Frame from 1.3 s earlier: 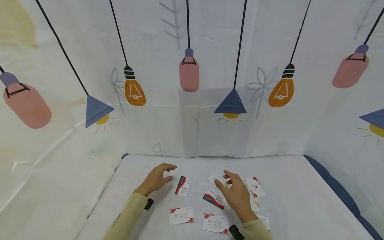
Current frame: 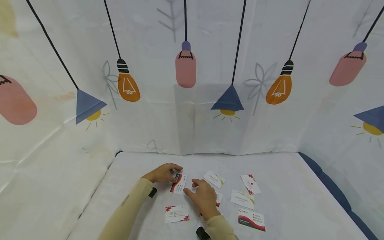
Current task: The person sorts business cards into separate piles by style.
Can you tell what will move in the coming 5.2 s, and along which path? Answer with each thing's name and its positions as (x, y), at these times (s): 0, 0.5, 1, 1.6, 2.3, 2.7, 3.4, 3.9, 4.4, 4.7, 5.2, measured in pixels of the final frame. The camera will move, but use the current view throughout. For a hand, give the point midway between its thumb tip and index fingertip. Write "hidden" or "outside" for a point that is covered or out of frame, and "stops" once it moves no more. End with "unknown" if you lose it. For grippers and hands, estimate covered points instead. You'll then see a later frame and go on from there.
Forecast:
white business card with red and dark green wave: (178, 184) (179, 184) (179, 182) (179, 180) (179, 180) (180, 179) (183, 174) stops
left hand: (179, 178) (180, 179) (179, 179) (178, 177) (176, 176) (176, 174) stops
right hand: (188, 188) (189, 188) (187, 188) (186, 188) (184, 188) (187, 184) (193, 172) stops

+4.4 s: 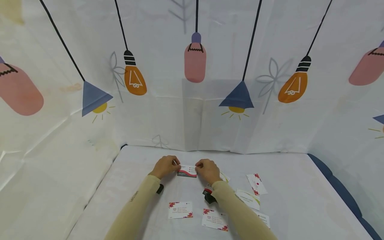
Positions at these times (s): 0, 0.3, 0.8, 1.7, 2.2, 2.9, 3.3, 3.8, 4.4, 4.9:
white business card with red and dark green wave: (207, 191) (207, 191) (207, 191) (207, 191) (207, 191) (218, 194) stops
left hand: (179, 168) (179, 169) (180, 169) (188, 173) (202, 183) (209, 190) stops
right hand: (196, 169) (196, 169) (197, 171) (204, 174) (213, 186) (225, 196) (226, 200) stops

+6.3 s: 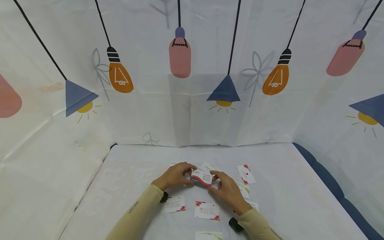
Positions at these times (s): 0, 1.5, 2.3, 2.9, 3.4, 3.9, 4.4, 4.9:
white business card with red and dark green wave: (202, 177) (182, 163) (175, 164) (176, 164) stops
left hand: (196, 179) (176, 164) (171, 166) (172, 167) (172, 168) stops
right hand: (210, 183) (191, 165) (185, 166) stops

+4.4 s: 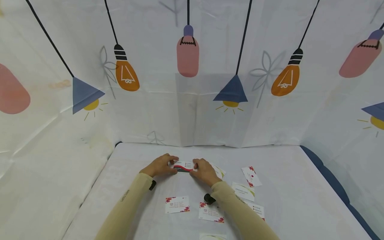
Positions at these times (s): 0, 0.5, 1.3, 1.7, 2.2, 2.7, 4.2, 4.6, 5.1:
left hand: (178, 167) (179, 166) (188, 170) (195, 177) (206, 184) (215, 190) (244, 209) stops
right hand: (192, 169) (193, 167) (202, 172) (210, 176) (220, 181) (233, 190) (262, 215) stops

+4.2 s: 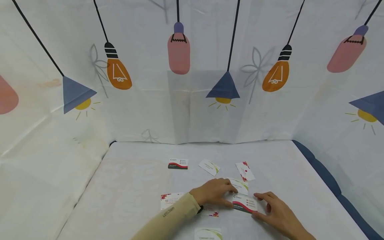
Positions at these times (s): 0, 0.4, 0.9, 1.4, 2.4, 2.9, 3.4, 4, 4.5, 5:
white business card with red and dark green wave: (245, 204) (246, 204) (248, 205) (247, 205) (245, 204) (244, 206) (244, 205) (240, 197) (228, 193) (219, 190)
left hand: (237, 203) (238, 205) (239, 205) (239, 205) (238, 205) (238, 207) (238, 205) (234, 197) (224, 193) (214, 188)
right hand: (254, 209) (253, 210) (253, 211) (253, 211) (253, 210) (253, 212) (253, 209) (249, 202) (239, 197) (229, 192)

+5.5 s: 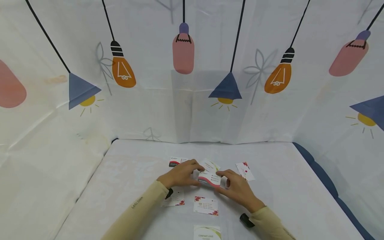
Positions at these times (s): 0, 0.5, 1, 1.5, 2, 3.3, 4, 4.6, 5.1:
white business card with red and dark green wave: (209, 179) (198, 173) (190, 167) (183, 164) (180, 162) (179, 163) (180, 163) (183, 162) hidden
left hand: (203, 180) (192, 175) (183, 169) (176, 166) (173, 163) (172, 164) (175, 163) (184, 160) (194, 163)
right hand: (217, 184) (205, 178) (196, 171) (189, 167) (185, 165) (185, 165) (188, 164) (199, 166) (210, 168)

